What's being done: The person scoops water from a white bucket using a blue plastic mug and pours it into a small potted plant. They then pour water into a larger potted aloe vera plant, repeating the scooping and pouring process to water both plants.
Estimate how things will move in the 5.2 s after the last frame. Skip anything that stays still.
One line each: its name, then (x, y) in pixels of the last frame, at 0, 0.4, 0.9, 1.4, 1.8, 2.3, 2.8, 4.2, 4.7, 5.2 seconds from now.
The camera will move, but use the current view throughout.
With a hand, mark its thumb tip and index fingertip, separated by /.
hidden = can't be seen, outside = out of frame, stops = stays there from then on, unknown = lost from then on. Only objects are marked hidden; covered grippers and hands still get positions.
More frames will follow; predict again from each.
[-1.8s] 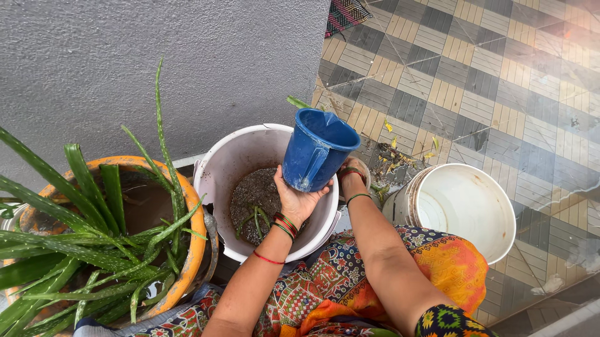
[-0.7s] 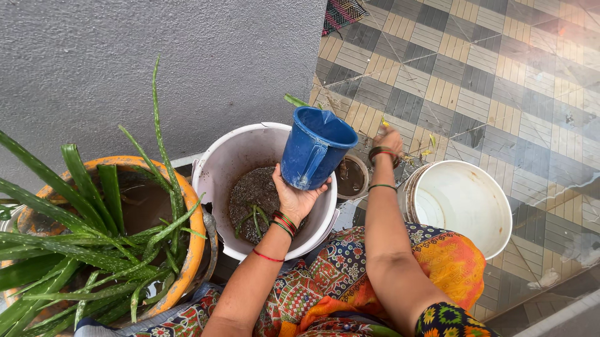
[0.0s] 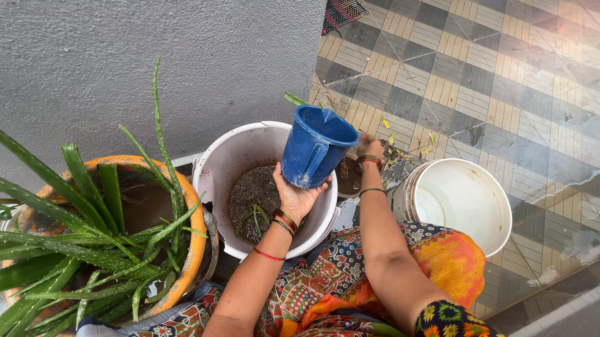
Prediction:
right hand: (363, 148)/(362, 139) (344, 149)/(347, 151) (340, 147)/(344, 151) (341, 154)/(344, 154) (345, 153)/(342, 154) (347, 150)/(344, 152) (346, 154)/(342, 154) (347, 152)/(347, 148) (351, 149)/(351, 149) (381, 168)/(393, 162)

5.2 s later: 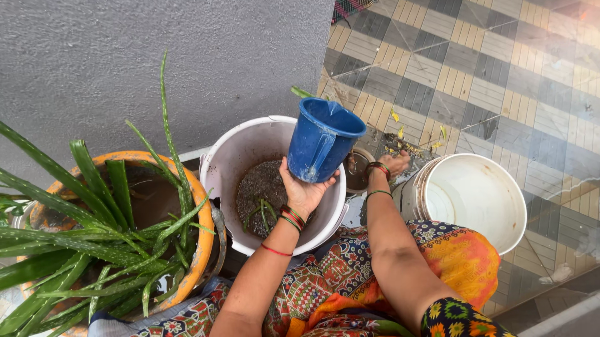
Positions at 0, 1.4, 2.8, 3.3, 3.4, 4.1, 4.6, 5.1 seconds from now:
blue plastic mug: (322, 139) (280, 125) (447, 205) (439, 200) (443, 201) (449, 122) (307, 132) (306, 139)
left hand: (281, 157)/(321, 151) (230, 156)/(279, 138) (263, 140)/(272, 129) (260, 147)/(268, 136) (255, 147)/(265, 136) (305, 159)/(311, 146) (248, 163)/(302, 143) (248, 158)/(286, 141)
right hand: (389, 159)/(402, 153) (394, 108)/(401, 102) (455, 204)/(455, 198) (449, 197)/(451, 197) (452, 199)/(456, 200) (493, 137)/(495, 129) (323, 159)/(330, 151) (403, 106)/(383, 100)

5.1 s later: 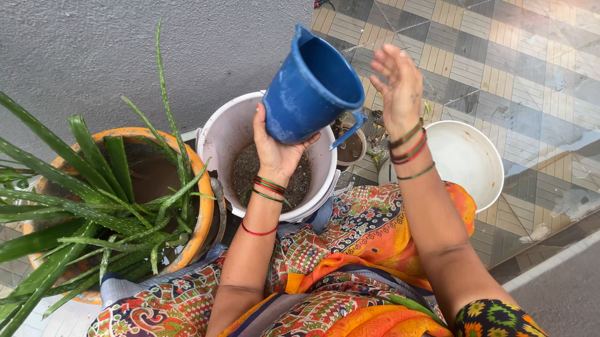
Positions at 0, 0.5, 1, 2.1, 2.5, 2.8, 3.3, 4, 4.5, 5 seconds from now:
blue plastic mug: (309, 91) (333, 98) (343, 102) (348, 97) (349, 99) (347, 99) stops
left hand: (255, 108)/(290, 96) (283, 104)/(314, 103) (296, 105)/(322, 107) (308, 105)/(314, 107) stops
right hand: (401, 58)/(381, 55) (368, 87)/(358, 84) (380, 84)/(365, 85) (375, 83)/(357, 80) (369, 81)/(351, 77) (369, 82)/(350, 77) (370, 81)/(350, 75) (373, 83)/(351, 76) (370, 82)/(348, 75) (376, 83)/(351, 76)

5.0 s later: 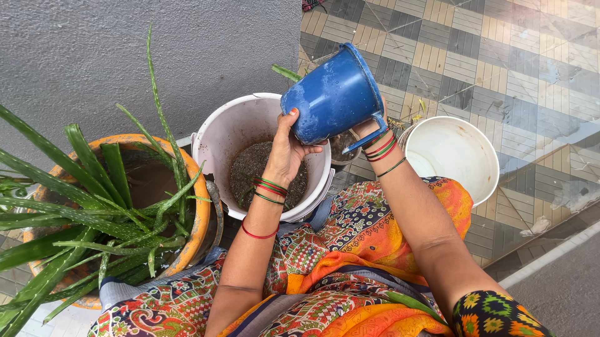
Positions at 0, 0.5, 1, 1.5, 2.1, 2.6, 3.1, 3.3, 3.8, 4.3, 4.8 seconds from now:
blue plastic mug: (332, 97) (332, 99) (331, 98) (333, 98) (331, 99) (331, 99) (333, 102) (326, 104) (301, 101) (290, 102) (287, 105)
left hand: (292, 111)/(300, 110) (295, 111)/(300, 110) (292, 110)/(299, 108) (295, 109)/(299, 107) (293, 109)/(298, 108) (292, 109)/(298, 109) (294, 112)/(301, 111) (289, 111)/(308, 116) (256, 109)/(285, 106) (243, 106)/(268, 104) (240, 108)/(266, 105)
right hand: (366, 79)/(340, 73) (363, 79)/(339, 74) (365, 80)/(340, 72) (364, 80)/(340, 74) (363, 81)/(341, 74) (366, 82)/(340, 75) (362, 91)/(345, 84) (355, 99)/(344, 94) (359, 94)/(352, 87) (353, 101)/(347, 91) (331, 101)/(319, 95)

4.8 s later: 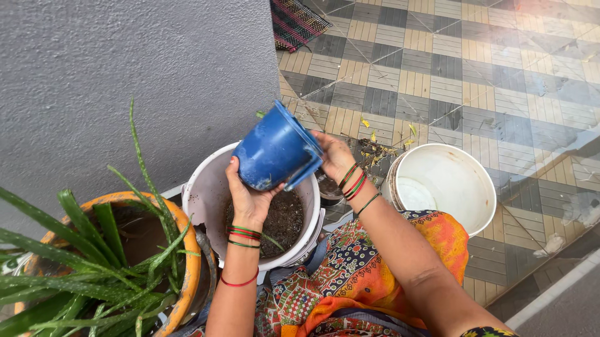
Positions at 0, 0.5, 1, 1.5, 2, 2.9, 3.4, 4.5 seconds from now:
blue plastic mug: (276, 150) (254, 145) (278, 132) (229, 146) (226, 146) (274, 124) (285, 116) (287, 112)
left hand: (230, 159)/(257, 151) (205, 161)/(233, 148) (233, 138)/(258, 135) (181, 169)/(214, 152) (178, 167)/(206, 146) (228, 117)/(256, 117) (239, 106)/(265, 109) (245, 99)/(264, 105)
right hand: (321, 138)/(310, 132) (339, 123)/(332, 114) (317, 119)/(314, 125) (321, 132)/(299, 132) (312, 134)/(309, 130) (334, 142)/(329, 142) (328, 146)/(324, 142) (326, 140)/(321, 138)

